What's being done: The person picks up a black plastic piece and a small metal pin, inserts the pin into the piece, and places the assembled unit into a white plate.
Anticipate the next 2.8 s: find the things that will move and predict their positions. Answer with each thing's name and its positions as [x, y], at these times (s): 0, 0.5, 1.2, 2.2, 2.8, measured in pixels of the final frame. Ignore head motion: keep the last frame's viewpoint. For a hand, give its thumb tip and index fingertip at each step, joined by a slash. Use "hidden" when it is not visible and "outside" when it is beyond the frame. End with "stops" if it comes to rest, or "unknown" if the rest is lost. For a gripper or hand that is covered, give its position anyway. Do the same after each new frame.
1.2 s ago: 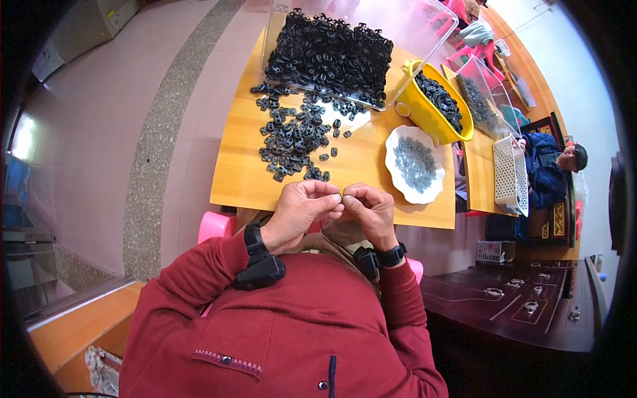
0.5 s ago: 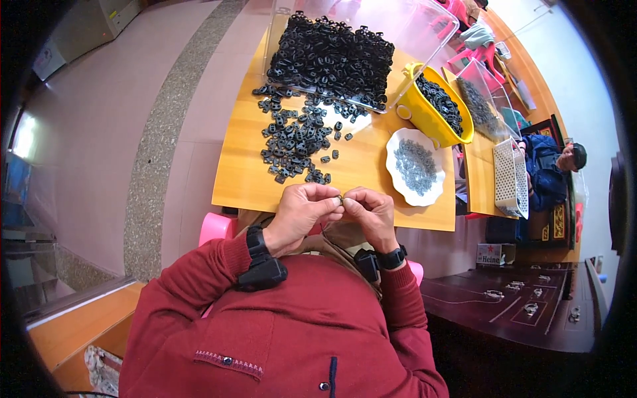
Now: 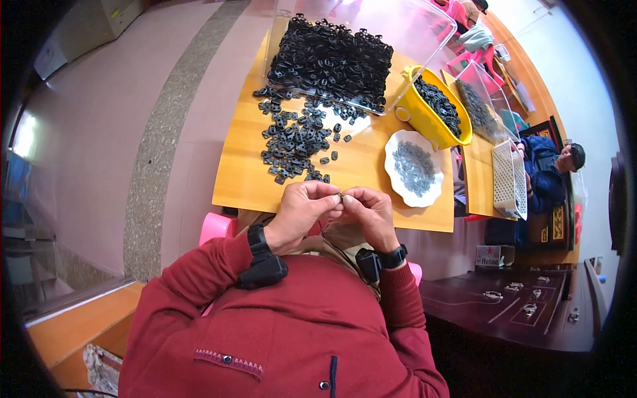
small black plastic piece: [340, 197] [341, 197] [341, 198] [323, 178] [322, 177]
left hand: [336, 197]/[339, 193] [335, 197]/[337, 192] [336, 199]/[339, 195] [314, 180]/[316, 173] [311, 177]/[312, 170]
right hand: [349, 199]/[343, 199] [351, 199]/[345, 197] [348, 199]/[342, 199] [326, 158]/[322, 146] [338, 140]/[336, 137]

